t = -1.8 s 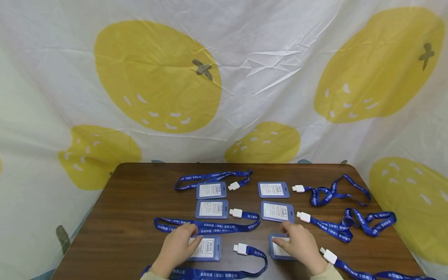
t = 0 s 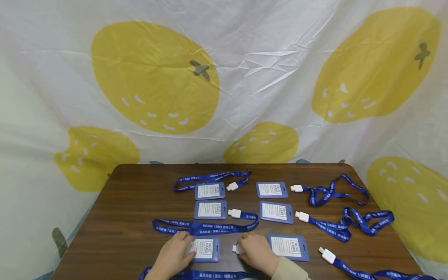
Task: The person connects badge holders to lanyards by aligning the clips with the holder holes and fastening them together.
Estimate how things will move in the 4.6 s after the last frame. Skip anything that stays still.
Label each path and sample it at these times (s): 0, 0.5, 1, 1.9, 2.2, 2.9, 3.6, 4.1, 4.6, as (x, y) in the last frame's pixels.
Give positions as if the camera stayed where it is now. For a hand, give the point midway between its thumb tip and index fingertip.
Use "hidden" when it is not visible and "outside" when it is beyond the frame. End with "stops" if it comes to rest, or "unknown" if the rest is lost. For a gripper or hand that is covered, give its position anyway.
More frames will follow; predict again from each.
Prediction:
right hand: (236, 242) (236, 242) (236, 242) (233, 241) (231, 241) (227, 241) (225, 242) (222, 243) (221, 243)

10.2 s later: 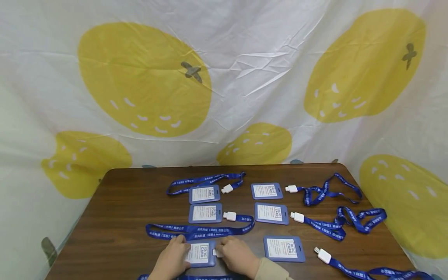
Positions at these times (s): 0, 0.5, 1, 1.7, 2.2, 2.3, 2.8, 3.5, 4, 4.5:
left hand: (189, 250) (191, 238) (193, 237) (196, 240) (196, 240) (195, 240) (194, 238) (193, 238) (193, 238) (195, 223)
right hand: (218, 244) (224, 241) (238, 238) (235, 223) (228, 215) (228, 213) stops

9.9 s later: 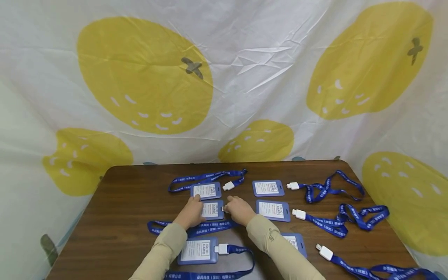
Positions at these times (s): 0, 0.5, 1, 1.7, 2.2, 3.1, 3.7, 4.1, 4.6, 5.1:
left hand: (202, 211) (202, 212) (202, 212) (202, 212) (202, 211) (202, 211) (201, 210) (205, 203) (201, 199) (198, 200)
right hand: (224, 206) (224, 206) (223, 206) (223, 206) (222, 206) (223, 206) (223, 204) (226, 199) (230, 191) (227, 180)

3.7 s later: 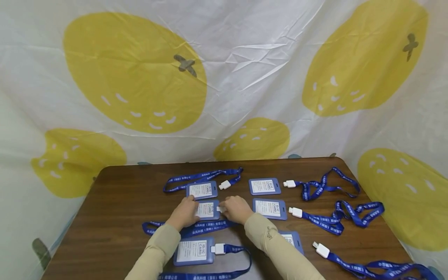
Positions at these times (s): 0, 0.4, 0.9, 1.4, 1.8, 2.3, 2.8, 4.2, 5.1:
left hand: (197, 210) (201, 203) (197, 199) (194, 200) (192, 200) (193, 192) (199, 184) (200, 189) (200, 189)
right hand: (219, 204) (222, 198) (227, 190) (224, 179) (225, 182) (223, 184) (221, 185) stops

